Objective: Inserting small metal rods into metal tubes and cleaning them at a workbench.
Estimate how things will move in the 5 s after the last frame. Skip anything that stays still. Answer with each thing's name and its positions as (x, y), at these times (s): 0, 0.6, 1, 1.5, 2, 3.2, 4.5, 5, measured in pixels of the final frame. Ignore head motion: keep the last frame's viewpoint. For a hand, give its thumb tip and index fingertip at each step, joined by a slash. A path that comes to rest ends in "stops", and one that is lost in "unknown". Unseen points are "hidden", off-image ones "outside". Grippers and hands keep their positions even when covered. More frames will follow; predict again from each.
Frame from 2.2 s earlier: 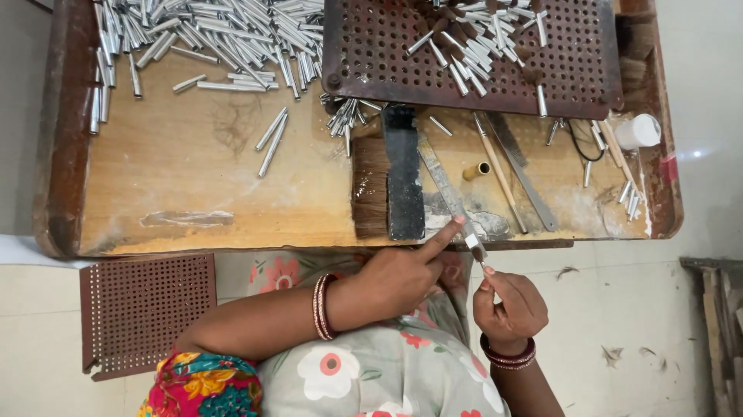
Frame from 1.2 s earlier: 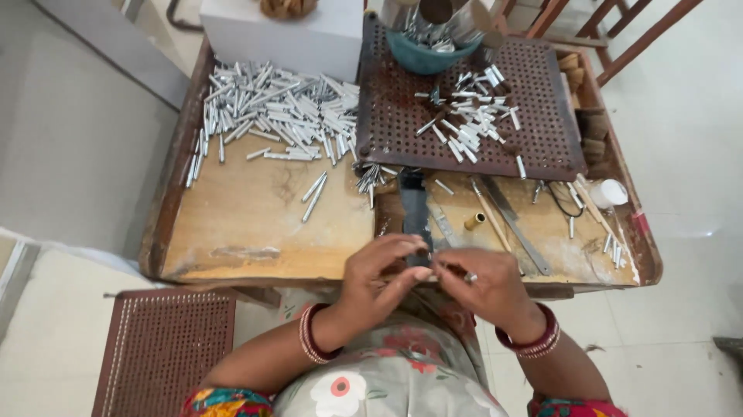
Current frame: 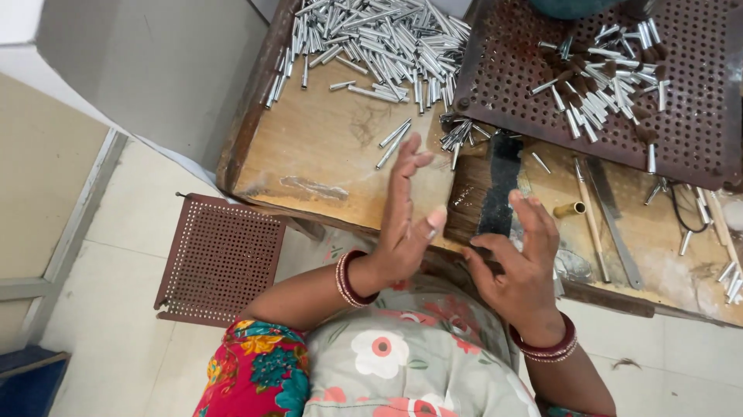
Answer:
small brass cup mould: (569, 210) (569, 210) (569, 210) (569, 210) (569, 210) (569, 210) (593, 202) (597, 204)
tuft of brown bristles: hidden (464, 228) (507, 234) (511, 248) (586, 208) hidden hidden hidden
left hand: (442, 217)/(432, 159) (457, 238)/(456, 223) (459, 235)/(460, 214) (510, 260)/(504, 261) (549, 276)/(580, 212) (545, 211)/(583, 127) (452, 170)/(449, 160) (454, 176)/(448, 161)
right hand: (470, 249)/(480, 238) (470, 229)/(478, 233) (515, 240)/(524, 238) (508, 260)/(518, 247) (605, 200)/(602, 202) (549, 227)/(604, 185) (557, 196)/(575, 198) (560, 199)/(580, 199)

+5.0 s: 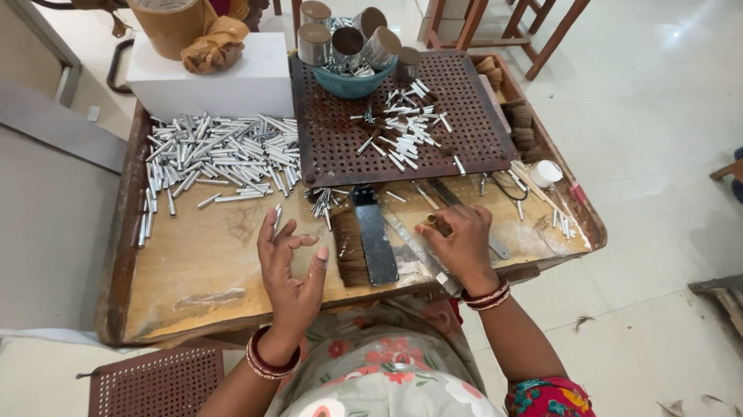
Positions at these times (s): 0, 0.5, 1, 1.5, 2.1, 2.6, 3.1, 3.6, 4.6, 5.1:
small brass cup mould: (438, 224) (435, 226) (416, 231) stops
tuft of brown bristles: hidden hidden (432, 222) (424, 260) (407, 270) (449, 257) (416, 274) (421, 283) hidden hidden
silver ferrule tube: hidden hidden hidden hidden hidden hidden (375, 255) (404, 283) (401, 292) (398, 292)
left hand: (322, 250)/(311, 241) (322, 257)/(314, 249) (324, 261)/(315, 252) (396, 264)/(396, 254) (400, 271)/(396, 277) (222, 191)/(215, 187) (374, 264)/(381, 249) (391, 291)/(389, 278) (388, 297)/(390, 286) (390, 297)/(383, 286)
right hand: (418, 229)/(433, 223) (417, 236)/(433, 230) (427, 216)/(429, 218) (443, 257)/(439, 255) (412, 273)/(417, 265) (457, 251)/(459, 250) (426, 270)/(428, 263) (435, 278)/(427, 273) (408, 298)/(413, 284) (421, 321)/(426, 270)

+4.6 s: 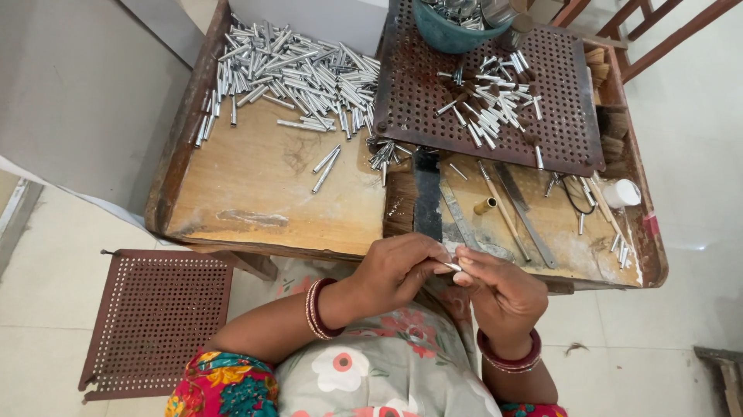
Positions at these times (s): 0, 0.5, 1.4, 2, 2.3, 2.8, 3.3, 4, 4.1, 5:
wooden stick with metal tip: (504, 211) (504, 211) (500, 212) (453, 266) (452, 258) (514, 217) (511, 206) stops
silver ferrule tube: (452, 265) (449, 264) (416, 234) (398, 209) (403, 216) (427, 236) (452, 272) (446, 276) (454, 273) (499, 289)
left hand: (435, 266)/(442, 255) (438, 267)/(437, 254) (420, 240)/(422, 233) (397, 213)/(404, 205) (403, 217)/(410, 211) (428, 242)/(433, 241) (440, 260)/(443, 254) (434, 253)/(435, 259) (435, 253)/(441, 258) (450, 314)/(452, 301)
right hand: (458, 273)/(467, 261) (469, 299)/(485, 251) (499, 227)/(504, 218) (473, 283)/(482, 279) (472, 275)/(481, 269) (524, 236)/(530, 227) (451, 275)/(459, 265) (448, 286)/(456, 276) (449, 285)/(456, 274) (505, 294)/(507, 287)

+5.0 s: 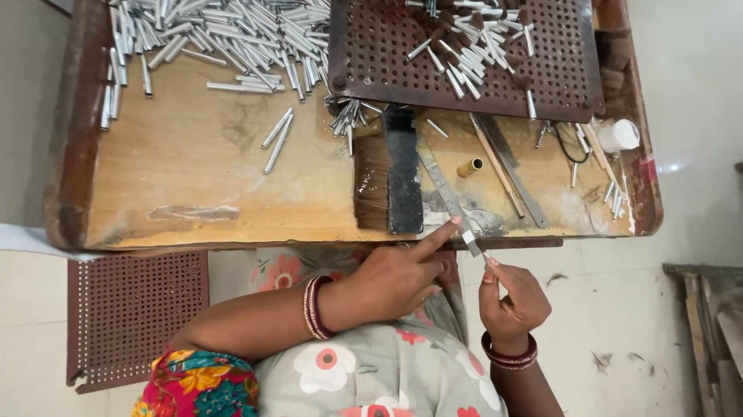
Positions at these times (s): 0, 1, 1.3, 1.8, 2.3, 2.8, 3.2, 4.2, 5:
silver ferrule tube: (488, 262) (483, 260) (437, 268) hidden hidden hidden hidden hidden hidden
tuft of brown bristles: hidden hidden hidden hidden hidden hidden (377, 212) (424, 238) (479, 168)
left hand: (435, 293)/(437, 280) (451, 258)/(457, 235) (441, 262)/(440, 264) (352, 178)/(351, 150) (407, 232)/(370, 146) (348, 219)/(331, 176) (374, 225)/(370, 211) (420, 246)/(412, 248) (465, 176)/(485, 114)
right hand: (493, 266)/(495, 260) (481, 269)/(496, 264) (444, 275)/(452, 274) (499, 74)/(513, 59) (417, 230)/(428, 206) (376, 218)/(383, 217) (386, 211)/(392, 209) (425, 239)/(432, 229) (484, 168)/(483, 166)

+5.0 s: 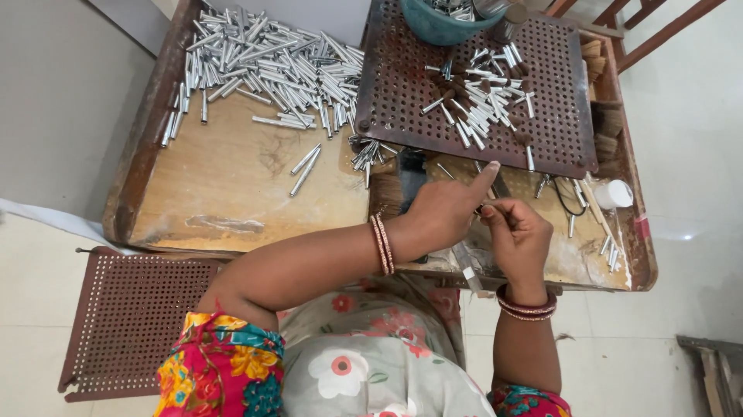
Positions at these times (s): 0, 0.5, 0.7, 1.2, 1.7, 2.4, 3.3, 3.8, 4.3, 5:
small brass cup mould: (477, 211) (477, 211) (477, 211) (494, 210) (494, 207) (492, 206) (482, 209) stops
tuft of brown bristles: (483, 207) hidden hidden hidden hidden hidden (502, 208) (479, 248) (459, 250) (493, 251)
left hand: (470, 214)/(490, 160) (457, 215)/(490, 144) (439, 228)/(454, 148) (382, 210)/(367, 209) (370, 206)/(362, 204) (371, 210)/(362, 204) (413, 230)/(408, 212) (470, 250)/(465, 247) (458, 249)/(453, 254) (317, 120)/(313, 114)
right hand: (488, 208)/(487, 206) (459, 248)/(496, 194) (463, 236)/(497, 191) (478, 209)/(484, 202) (471, 208)/(486, 204) (471, 209)/(486, 210) (525, 206)/(520, 205) (498, 253)/(488, 246) (461, 246)/(470, 245) (504, 251)/(507, 241)

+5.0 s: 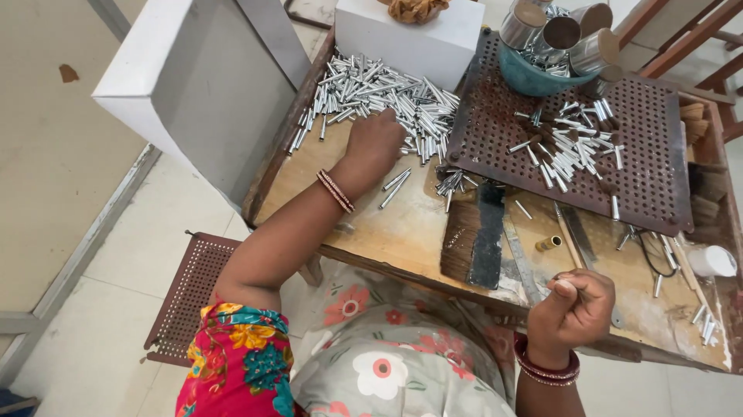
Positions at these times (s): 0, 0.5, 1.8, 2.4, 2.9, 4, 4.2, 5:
wooden stick with metal tip: (571, 244) (571, 244) (571, 244) (571, 244) (571, 244) (518, 300) (513, 297) (581, 263)
tuft of brown bristles: (554, 284) (529, 280) (525, 298) hidden hidden hidden hidden hidden
silver ferrule tube: hidden (481, 218) (503, 290) (504, 295) (509, 299) (471, 237) (471, 243) (506, 294)
left hand: (398, 151)/(396, 145) (468, 224)/(476, 211) (489, 290)/(494, 280) (496, 299)/(498, 288) (459, 279)/(478, 274) (466, 242)/(471, 239) (469, 249)/(473, 245) (505, 306)/(511, 296)
right hand: (565, 284)/(568, 278) (546, 281)/(542, 277) (489, 344)/(534, 267) (502, 356)/(527, 280) (517, 300)/(527, 296) (536, 322)/(544, 313) (524, 314)/(532, 303) (500, 310)/(511, 297)

